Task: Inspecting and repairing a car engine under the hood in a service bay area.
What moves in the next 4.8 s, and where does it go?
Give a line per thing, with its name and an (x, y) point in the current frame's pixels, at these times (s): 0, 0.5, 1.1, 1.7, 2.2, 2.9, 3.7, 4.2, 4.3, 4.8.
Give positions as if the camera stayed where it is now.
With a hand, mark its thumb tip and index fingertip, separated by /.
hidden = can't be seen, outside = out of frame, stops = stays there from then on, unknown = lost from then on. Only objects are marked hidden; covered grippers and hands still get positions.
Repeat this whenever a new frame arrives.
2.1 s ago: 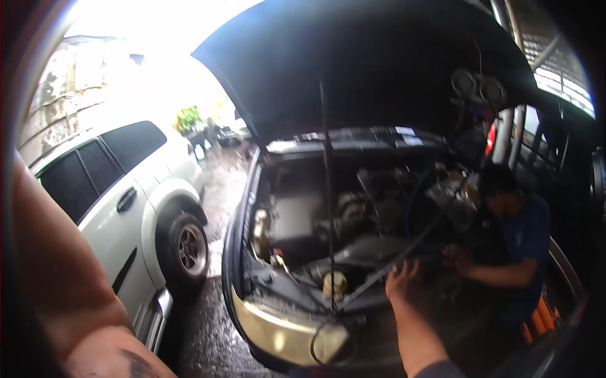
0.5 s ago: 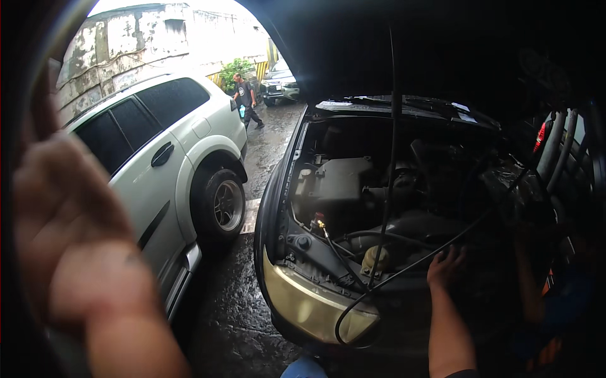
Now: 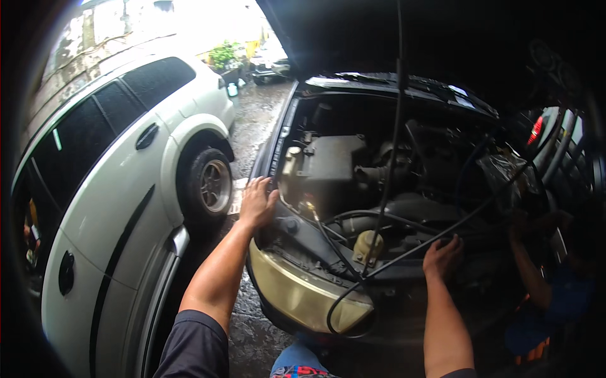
left hand: (277, 190)/(269, 176) (283, 197)/(274, 184) (282, 196)/(273, 185) (278, 194)/(270, 183) (279, 194)/(271, 182) (266, 196)/(259, 184) (269, 196)/(261, 183) (272, 196)/(262, 184) (267, 197)/(257, 184) (270, 195)/(261, 183)
right hand: (442, 239)/(460, 232) (440, 238)/(460, 232) (439, 237)/(460, 232) (437, 236)/(459, 231) (504, 268)/(514, 264) (521, 261)/(519, 267) (520, 265)/(519, 266) (520, 265)/(521, 263) (516, 266)/(518, 266) (497, 273)/(501, 269)

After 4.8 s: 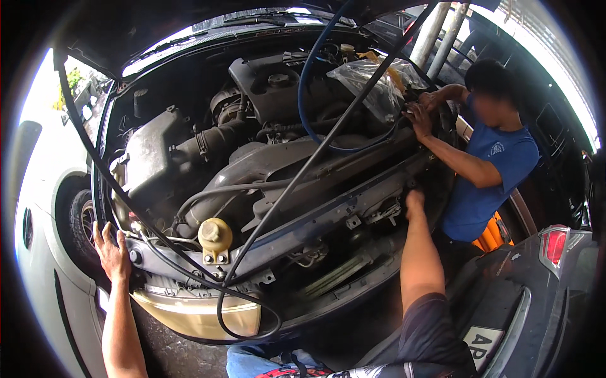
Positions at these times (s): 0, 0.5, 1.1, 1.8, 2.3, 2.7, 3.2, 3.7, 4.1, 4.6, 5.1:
right hand: (410, 184)/(413, 178) (416, 185)/(416, 177) (427, 171)/(431, 161) (312, 175)/(348, 161) unknown

